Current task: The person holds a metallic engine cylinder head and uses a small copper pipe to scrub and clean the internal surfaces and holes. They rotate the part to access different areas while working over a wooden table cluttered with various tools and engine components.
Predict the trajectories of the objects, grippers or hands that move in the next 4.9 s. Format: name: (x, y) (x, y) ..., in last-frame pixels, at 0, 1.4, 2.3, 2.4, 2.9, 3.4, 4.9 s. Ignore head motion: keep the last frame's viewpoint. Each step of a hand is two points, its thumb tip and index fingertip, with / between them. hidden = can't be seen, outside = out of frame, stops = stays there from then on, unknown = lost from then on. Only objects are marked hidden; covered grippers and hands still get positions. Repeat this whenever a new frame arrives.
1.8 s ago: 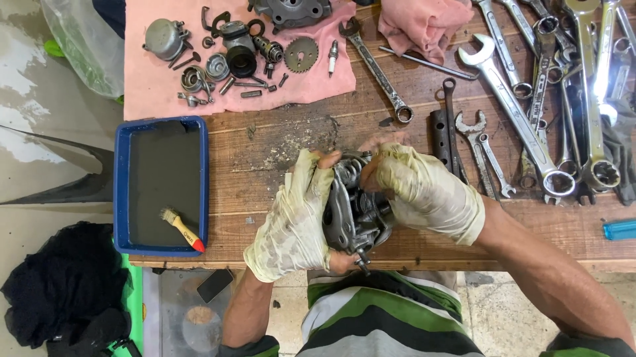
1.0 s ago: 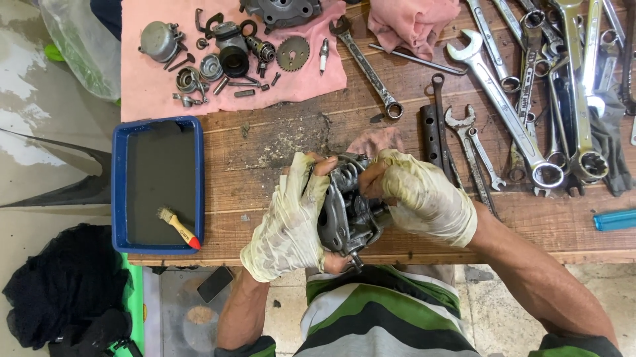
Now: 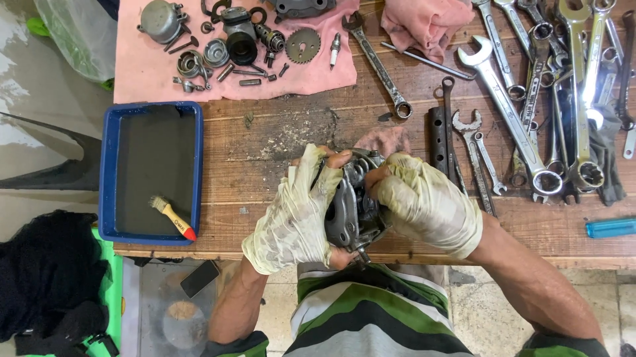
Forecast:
left hand: (351, 257)/(344, 155) (349, 264)/(354, 157) (367, 269)/(346, 145) (368, 266)/(344, 142) (364, 260)/(335, 147) (362, 256)/(330, 153) (356, 258)/(334, 153)
right hand: (377, 207)/(372, 196) (387, 209)/(383, 208) (394, 201)/(398, 209) (394, 202)/(397, 213) (388, 227)/(377, 197) (402, 220)/(390, 196) (392, 202)/(379, 195)

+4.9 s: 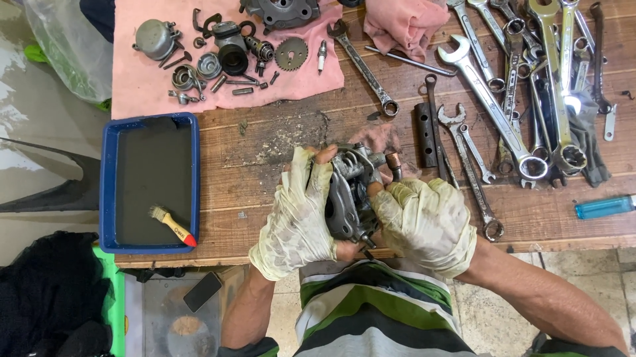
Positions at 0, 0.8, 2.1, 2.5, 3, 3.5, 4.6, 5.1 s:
right hand: (384, 193)/(370, 187) (374, 186)/(365, 187) (378, 194)/(359, 178) (376, 193)/(362, 186) (377, 190)/(358, 178) (376, 189)/(359, 184) stops

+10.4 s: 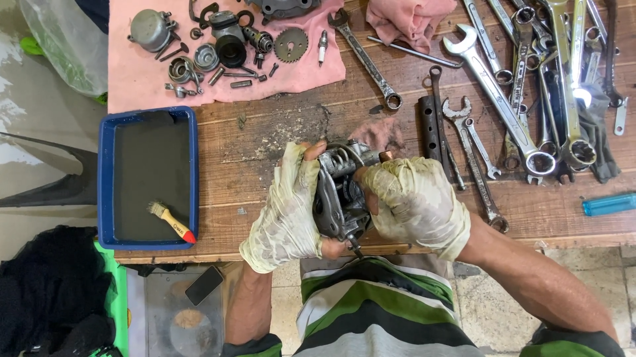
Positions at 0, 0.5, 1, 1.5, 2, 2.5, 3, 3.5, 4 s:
left hand: (351, 249)/(320, 144) (350, 251)/(320, 146) (350, 249)/(320, 145) (353, 251)/(322, 146) (354, 250)/(325, 145) (353, 252)/(335, 146) (352, 249)/(336, 145) (350, 250)/(332, 147) (348, 249)/(327, 146)
right hand: (376, 186)/(359, 175) (376, 186)/(359, 175) (376, 183)/(357, 174) (376, 188)/(359, 182) (381, 189)/(362, 182) (381, 203)/(370, 184) (365, 219)/(371, 186) (383, 204)/(361, 184) (382, 196)/(360, 182)

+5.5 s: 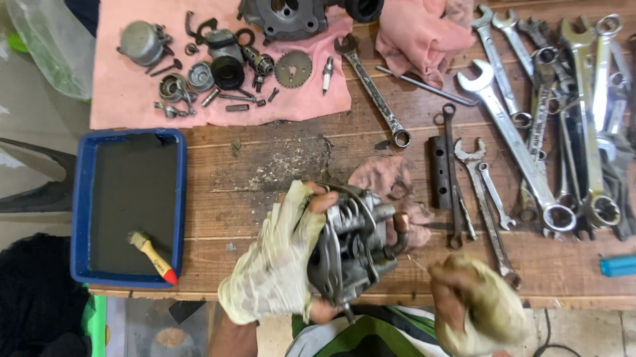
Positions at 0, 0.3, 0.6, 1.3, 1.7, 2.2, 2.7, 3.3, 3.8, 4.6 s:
metal engine cylinder head: (350, 246) (364, 253) (363, 240) (354, 212) (344, 192) (335, 184) (337, 202) (347, 198) (336, 200) (333, 203)
thin metal cleaning wire: (418, 265) (443, 289) (400, 250) hidden hidden (367, 174) (376, 216) (371, 223) (368, 228) hidden
left hand: (346, 314)/(331, 195) (332, 225)/(337, 209) (356, 308)/(341, 187) (358, 270)/(334, 165) (334, 229)/(339, 136) (326, 215)/(348, 128) (333, 217)/(353, 151) (337, 251)/(333, 178) (341, 227)/(321, 183) (327, 214)/(328, 194)
right hand: (436, 272)/(461, 321) (453, 297)/(473, 316) (427, 257)/(425, 267) (386, 231)/(380, 203) (377, 208)/(371, 177) (377, 183)/(371, 175) (388, 220)/(385, 214) (383, 233)/(379, 226) (380, 236)/(375, 229) (379, 239)/(375, 249)

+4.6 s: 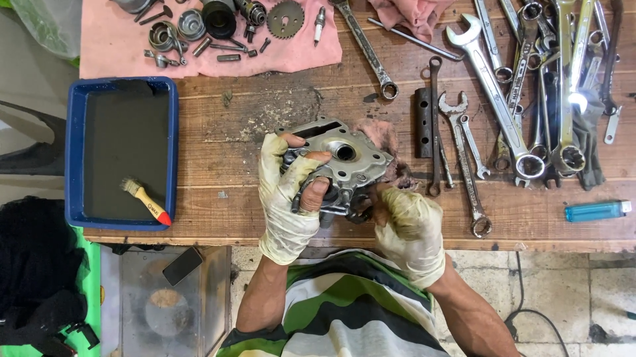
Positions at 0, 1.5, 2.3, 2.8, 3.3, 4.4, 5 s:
right hand: (376, 210)/(371, 220) (369, 198)/(366, 215) (364, 201)/(365, 213) (365, 200)/(366, 216) (372, 199)/(366, 203) stops

